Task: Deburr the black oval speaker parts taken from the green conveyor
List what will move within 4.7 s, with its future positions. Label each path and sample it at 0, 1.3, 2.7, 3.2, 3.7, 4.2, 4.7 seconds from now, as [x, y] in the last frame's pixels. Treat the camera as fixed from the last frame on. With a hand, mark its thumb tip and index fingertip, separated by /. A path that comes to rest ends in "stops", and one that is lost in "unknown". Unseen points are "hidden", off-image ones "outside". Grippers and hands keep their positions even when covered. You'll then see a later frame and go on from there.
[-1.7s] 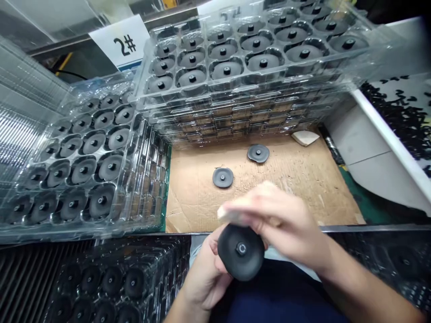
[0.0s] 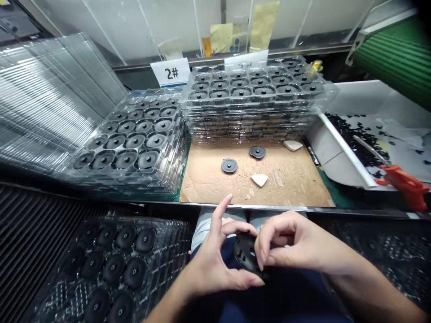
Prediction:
black oval speaker part: [250, 255] [240, 210] [119, 102] [124, 103] stops
black oval speaker part: hidden hidden hidden hidden outside outside [264, 168]
left hand: [266, 292]/[235, 199] [247, 231]/[228, 178] [124, 96]/[117, 97] unknown
right hand: [263, 267]/[262, 260] [257, 198]/[255, 206] unknown

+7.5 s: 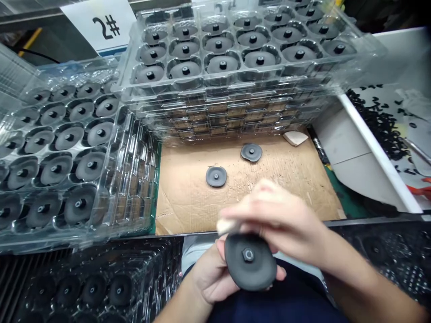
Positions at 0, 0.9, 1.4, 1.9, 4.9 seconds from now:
white triangular sanding pad: [228, 225] [248, 202] [213, 225] [228, 248] [244, 222]
black oval speaker part: [250, 259] [209, 220] [219, 221] [226, 231] [242, 250]
left hand: [232, 241]/[253, 231] [199, 223]/[208, 207] [226, 233]/[220, 196] [230, 241]/[225, 195] [242, 255]/[256, 225]
right hand: [248, 226]/[227, 226] [243, 203]/[237, 192] [218, 242]/[198, 232] [246, 244]/[224, 233] [254, 226]/[229, 227]

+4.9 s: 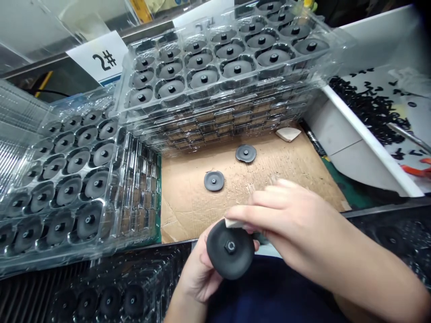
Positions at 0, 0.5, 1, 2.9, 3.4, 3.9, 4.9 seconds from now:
white triangular sanding pad: [234, 222] [206, 208] [202, 210] [224, 229] [250, 204] [235, 220] [229, 233]
black oval speaker part: [230, 249] [227, 243] [224, 239] hidden [234, 239] [234, 228] [225, 222]
right hand: [233, 224]/[216, 228] [231, 217]/[208, 214] [235, 226]/[212, 219] [229, 236]/[205, 239] [254, 202]/[244, 197] [260, 234]/[235, 238] [227, 232]/[207, 231]

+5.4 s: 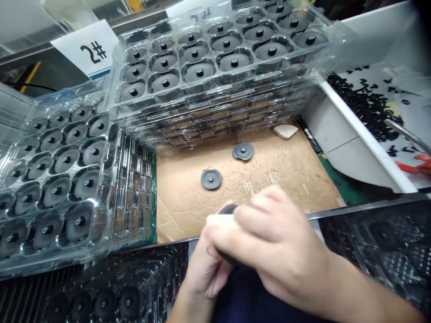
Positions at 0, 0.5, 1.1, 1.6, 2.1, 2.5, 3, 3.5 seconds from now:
white triangular sanding pad: [219, 221] [229, 192] [202, 236] [235, 243] [199, 263] [245, 196] [249, 208] [249, 208]
black oval speaker part: [230, 231] [228, 232] [225, 227] [218, 236] [217, 259] [217, 282] [238, 308] outside
left hand: [235, 230]/[234, 210] [220, 234]/[229, 210] [218, 233]/[222, 204] [219, 252]/[216, 210] unknown
right hand: [243, 230]/[219, 231] [238, 197]/[220, 195] [239, 235]/[215, 223] [241, 240]/[222, 242] [221, 246]/[201, 256] [250, 195]/[244, 187] [255, 240]/[244, 238] outside

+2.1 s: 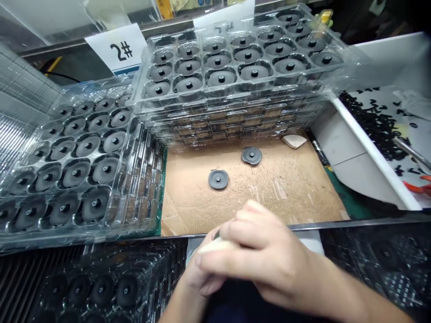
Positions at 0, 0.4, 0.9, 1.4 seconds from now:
white triangular sanding pad: [215, 246] [250, 198] [255, 209] [255, 209]
black oval speaker part: [227, 248] [227, 268] [242, 299] outside
right hand: [235, 234]/[214, 243] [256, 197]/[250, 190] [258, 239]/[248, 237] outside

